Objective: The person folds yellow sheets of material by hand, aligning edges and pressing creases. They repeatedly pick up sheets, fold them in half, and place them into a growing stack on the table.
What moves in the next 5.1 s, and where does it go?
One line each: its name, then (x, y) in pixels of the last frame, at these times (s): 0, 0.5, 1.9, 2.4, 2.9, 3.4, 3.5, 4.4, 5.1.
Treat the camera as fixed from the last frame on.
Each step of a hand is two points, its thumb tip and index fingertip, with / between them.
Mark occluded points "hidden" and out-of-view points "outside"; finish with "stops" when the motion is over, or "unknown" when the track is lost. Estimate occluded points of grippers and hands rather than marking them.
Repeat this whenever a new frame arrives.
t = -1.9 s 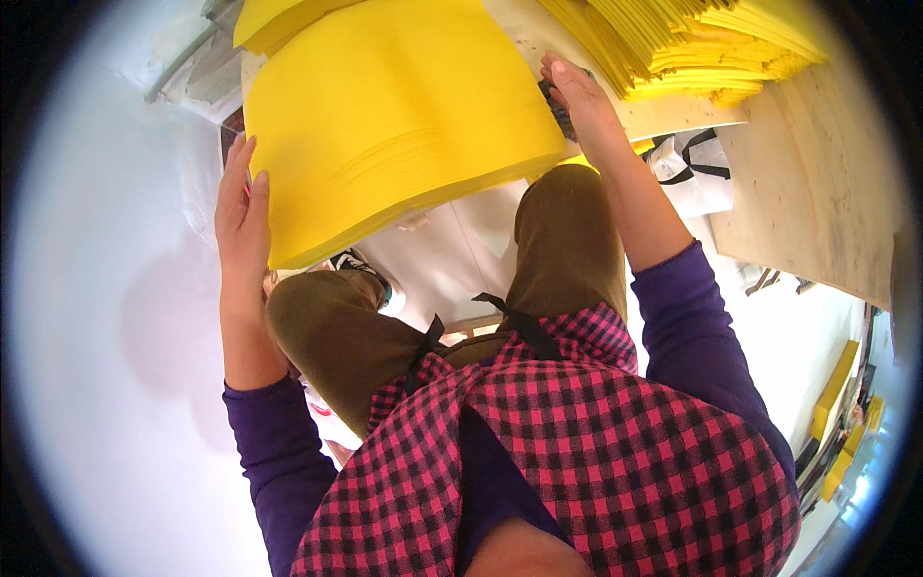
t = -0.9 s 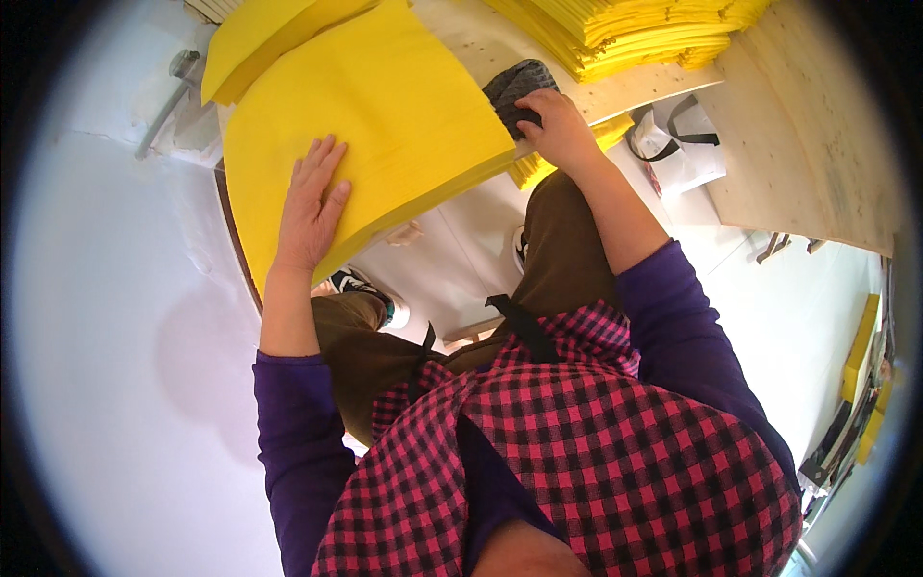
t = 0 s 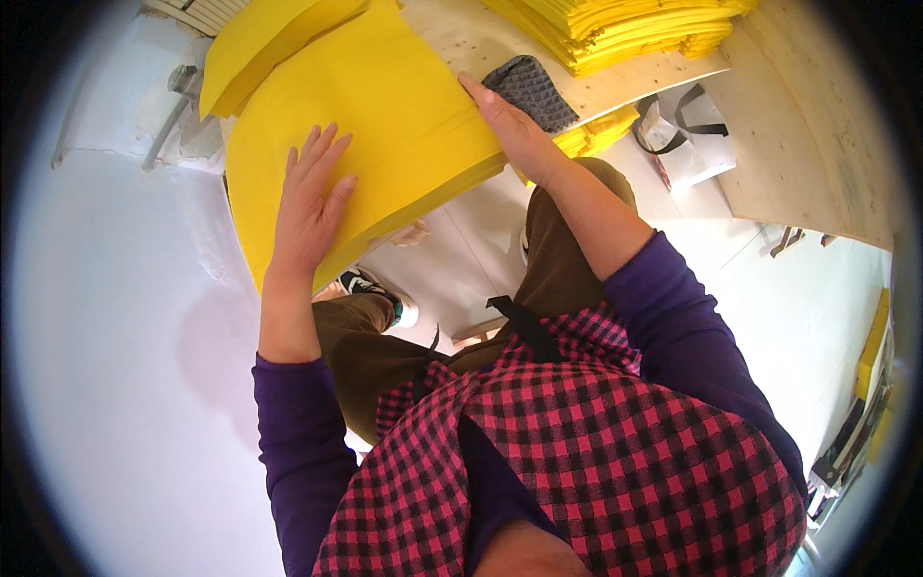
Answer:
left hand: (350, 177)/(349, 138) (386, 165)/(384, 128) unknown
right hand: (483, 92)/(462, 80) (505, 94)/(482, 85) (489, 126)/(475, 98) (478, 120)/(470, 90) (468, 109)/(456, 93) (420, 68)/(415, 59) (423, 60)/(423, 50) (531, 97)/(530, 91) (483, 142)/(477, 128)

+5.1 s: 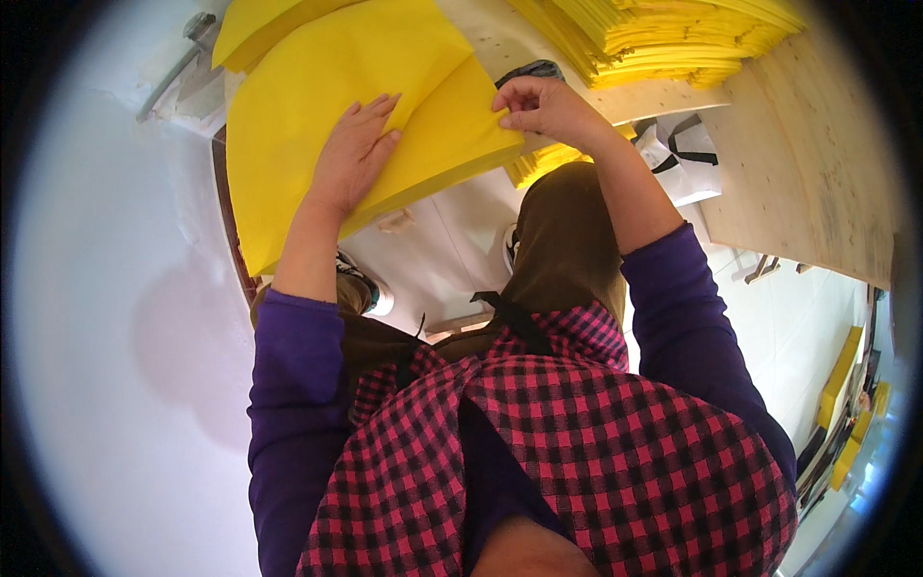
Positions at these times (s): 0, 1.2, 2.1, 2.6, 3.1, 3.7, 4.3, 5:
right hand: (500, 124)/(495, 111) (467, 71)/(474, 69) (436, 55)/(441, 49) (501, 126)/(494, 109) (491, 110)/(495, 104) (458, 82)/(466, 77) (454, 83)/(450, 79) (458, 74)/(453, 69)

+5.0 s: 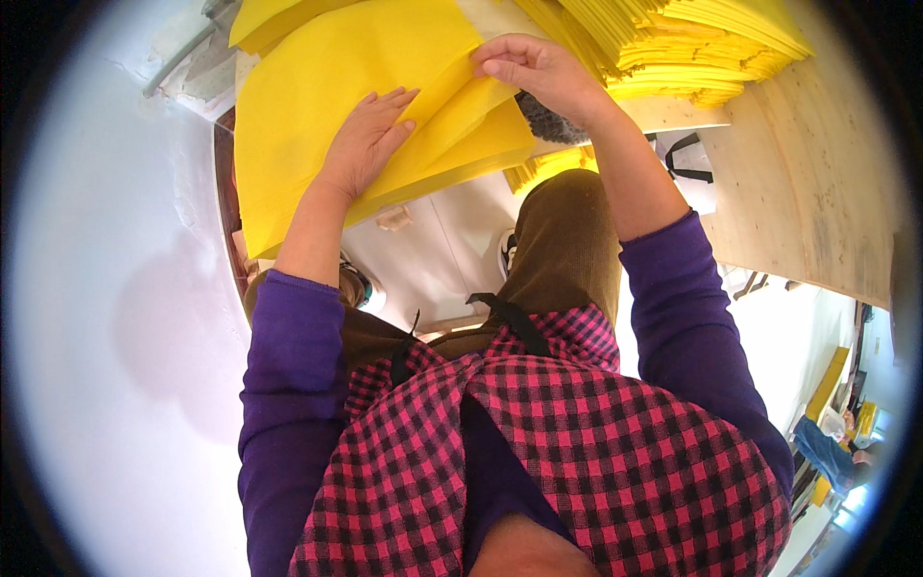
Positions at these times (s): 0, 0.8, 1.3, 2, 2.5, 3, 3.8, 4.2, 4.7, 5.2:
right hand: (483, 67)/(476, 63) (509, 91)/(524, 76) (526, 74)/(506, 78) (482, 68)/(469, 73) (493, 74)/(492, 78) (543, 113)/(553, 111) (516, 127)/(510, 112) (513, 104)/(513, 98) (502, 86)/(501, 87) (497, 71)/(489, 82)

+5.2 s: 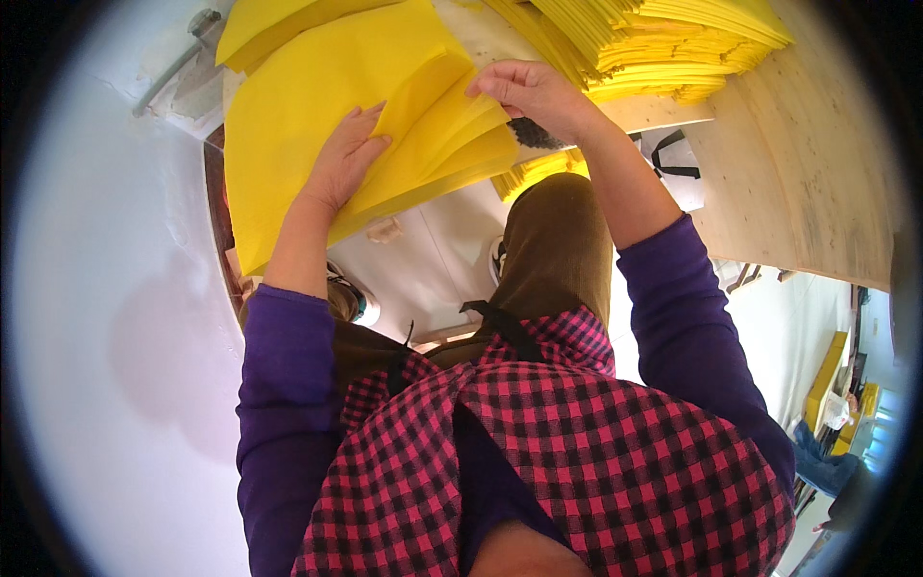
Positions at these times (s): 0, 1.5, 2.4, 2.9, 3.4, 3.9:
left hand: (386, 137)/(394, 110) (383, 127)/(386, 110) (389, 127)/(372, 104) (391, 130)/(395, 106) (392, 137)/(393, 107) (382, 134)/(387, 104)
right hand: (478, 84)/(470, 95) (504, 130)/(497, 116) (498, 113)/(497, 110) (467, 64)/(467, 61) (450, 43)/(453, 44) (525, 118)/(533, 113)

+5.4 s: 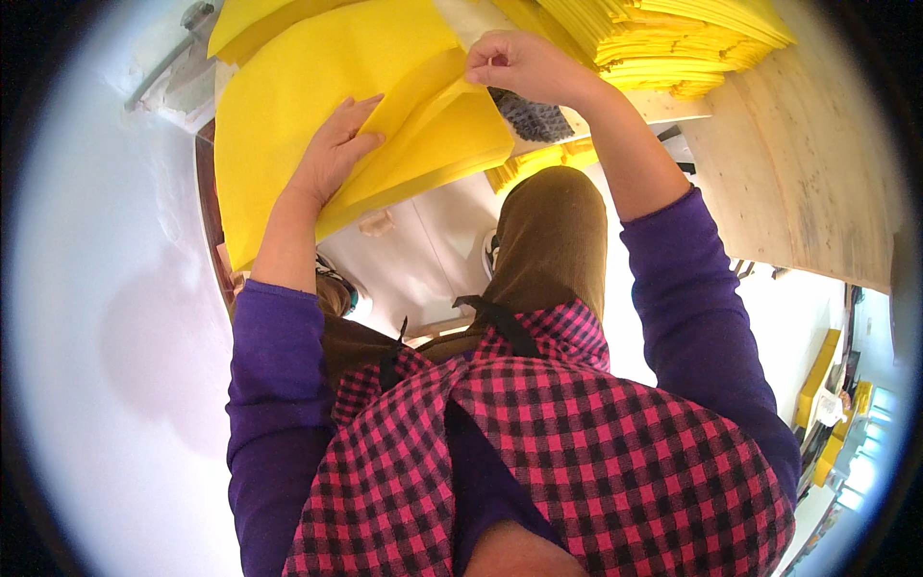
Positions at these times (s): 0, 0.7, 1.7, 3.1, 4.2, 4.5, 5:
left hand: (380, 133)/(383, 103) (390, 129)/(392, 100) (377, 124)/(377, 97) (379, 119)/(379, 92) (381, 111)/(376, 95) stops
right hand: (469, 76)/(477, 73) (439, 41)/(440, 34) (517, 105)/(512, 97) (485, 84)/(487, 84) (491, 39)/(491, 36) (503, 116)/(497, 101) (493, 93)/(496, 90)

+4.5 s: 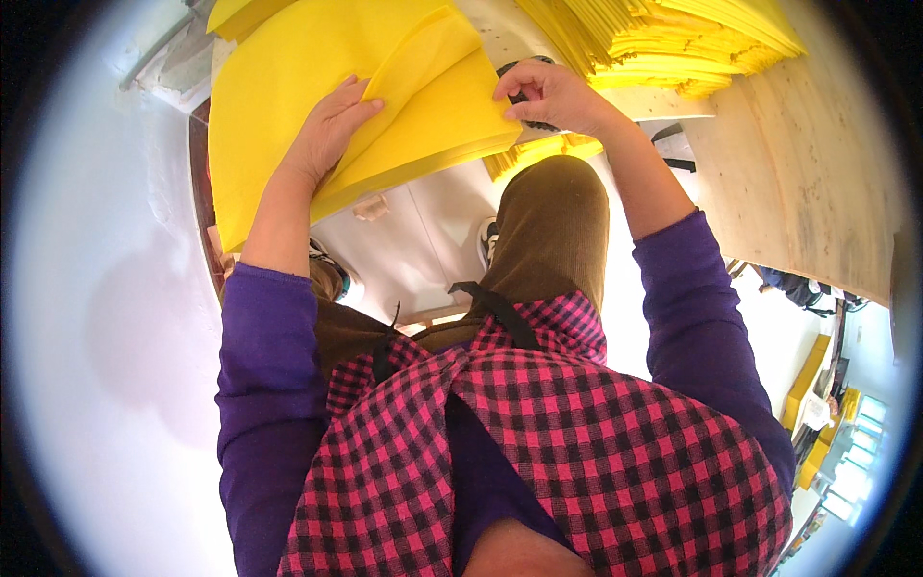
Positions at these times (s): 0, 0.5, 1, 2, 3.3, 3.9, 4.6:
stack of yellow sheets: (358, 94) (359, 93) (357, 90) (352, 92) (357, 91) (349, 87) (342, 83)
left hand: (376, 103)/(377, 86) (376, 103)/(375, 84) (384, 105)/(382, 81) (402, 114)/(406, 90) (396, 111)/(405, 90) (379, 91)/(395, 75) (401, 137)/(393, 83)
right hand: (506, 114)/(501, 99) (497, 90)/(500, 87) (472, 50)/(484, 51) (485, 63)/(483, 65) (484, 69)/(480, 72) (492, 58)/(475, 63) (508, 44)/(477, 52)

